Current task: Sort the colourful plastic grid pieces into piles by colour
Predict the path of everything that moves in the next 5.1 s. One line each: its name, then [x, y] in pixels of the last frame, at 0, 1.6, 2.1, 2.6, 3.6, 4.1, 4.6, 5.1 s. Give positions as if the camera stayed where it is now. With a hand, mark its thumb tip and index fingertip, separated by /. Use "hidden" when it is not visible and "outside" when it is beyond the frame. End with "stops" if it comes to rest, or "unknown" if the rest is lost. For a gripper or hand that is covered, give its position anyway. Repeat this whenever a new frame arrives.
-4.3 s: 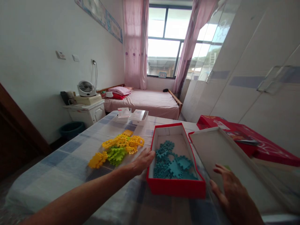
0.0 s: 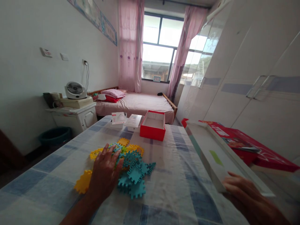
red box with hinged lid: [231, 142] [223, 144] [220, 145] [223, 159] [232, 155] [147, 130] [96, 128] [117, 119]
bunch of orange grid pieces: hidden hidden hidden [225, 156] [224, 156] [140, 132] [99, 131] [113, 155]
left hand: [121, 160]/[121, 151] [162, 165]/[166, 157] [215, 148]/[206, 135] [209, 141]/[208, 144] [191, 128]/[190, 137] [108, 110]/[116, 116] [74, 117]/[71, 114] [106, 139]/[95, 118]

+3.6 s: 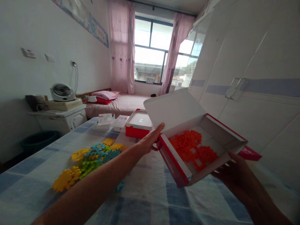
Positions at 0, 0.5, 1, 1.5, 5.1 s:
red box with hinged lid: [199, 147] [121, 128] [77, 127] [96, 119] [174, 131]
bunch of orange grid pieces: [193, 149] [124, 130] [92, 130] [103, 151] [94, 150]
left hand: [165, 125]/[167, 133] [83, 111]/[94, 116] [48, 118]/[48, 115] [83, 137]/[71, 118] [119, 138]/[118, 134]
right hand: [225, 151]/[218, 149] [145, 131]/[145, 129] [109, 152]/[115, 142] [101, 172]/[101, 154] [184, 133]/[181, 138]

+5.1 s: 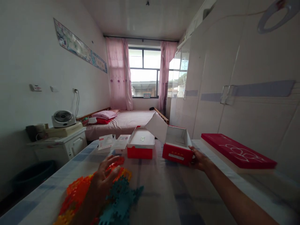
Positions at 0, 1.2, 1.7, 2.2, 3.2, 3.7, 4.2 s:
flat crimson box lid: [234, 149] [234, 149] [232, 148] [229, 147] [232, 130] [184, 131] [175, 138]
shallow beige box tray: [234, 164] [234, 164] [234, 164] [234, 164] [234, 164] [234, 164] [234, 152]

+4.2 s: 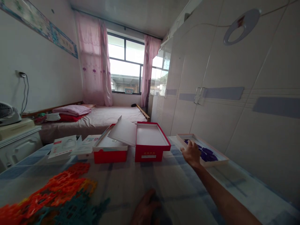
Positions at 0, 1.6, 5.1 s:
shallow beige box tray: [202, 150] hidden [181, 148]
bunch of orange grid pieces: [54, 191] [54, 191] outside
bunch of purple grid pieces: [205, 153] hidden [37, 216]
right hand: [183, 147]/[184, 143] [59, 222]/[60, 200] unknown

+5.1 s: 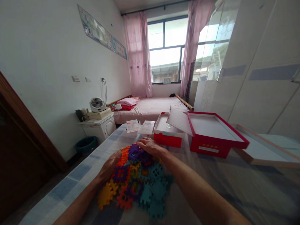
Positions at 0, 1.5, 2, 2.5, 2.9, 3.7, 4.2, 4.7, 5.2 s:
bunch of teal grid pieces: [154, 189] outside outside outside outside stops
bunch of orange grid pieces: [124, 172] [206, 194] [202, 186] [205, 189] [207, 188] stops
bunch of purple grid pieces: [134, 166] [232, 192] [237, 191] [243, 192] [250, 195] stops
bunch of yellow grid pieces: [109, 193] [109, 193] [109, 193] [191, 207] stops
bunch of lime green grid pieces: [134, 181] [151, 188] [156, 187] [185, 183] [184, 184] [184, 184] [184, 184] [184, 184] [185, 193]
left hand: [122, 152]/[124, 148] [233, 172]/[220, 161] [122, 196]/[117, 181] [182, 190]/[173, 172] [147, 143]/[148, 139] [147, 152]/[147, 149] [149, 148]/[153, 146] [168, 155]/[168, 151] [187, 159]/[187, 155]

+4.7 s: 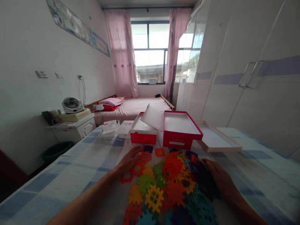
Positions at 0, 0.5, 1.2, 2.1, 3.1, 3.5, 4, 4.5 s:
bunch of teal grid pieces: [197, 206] [197, 206] [197, 206] outside [187, 215] [187, 215] [167, 216] [191, 218]
bunch of orange grid pieces: [173, 176] [174, 177] [173, 176] [168, 175] [166, 179] [166, 184] [163, 171] [165, 171]
bunch of purple grid pieces: [202, 175] [202, 176] [201, 172] [198, 186] [184, 173] [171, 169] [171, 177] [171, 165]
bunch of yellow grid pieces: [154, 196] [154, 196] hidden [150, 192] [158, 182] [152, 193] [163, 169] [152, 177]
bunch of lime green grid pieces: [151, 179] [152, 184] [151, 184] [153, 185] [164, 185] [162, 189] [164, 191] [165, 193]
left hand: [141, 152]/[143, 148] [157, 153]/[159, 150] [170, 144]/[173, 137] outside/[166, 219] [163, 171]/[155, 153] [159, 176]/[164, 164] outside/[167, 199] [156, 182]/[156, 164]
right hand: [208, 162]/[202, 162] [209, 161]/[203, 159] [186, 140]/[184, 136] [201, 203]/[199, 164] [185, 160]/[185, 155] [177, 177]/[171, 154] outside/[172, 189] [172, 149]/[175, 144]

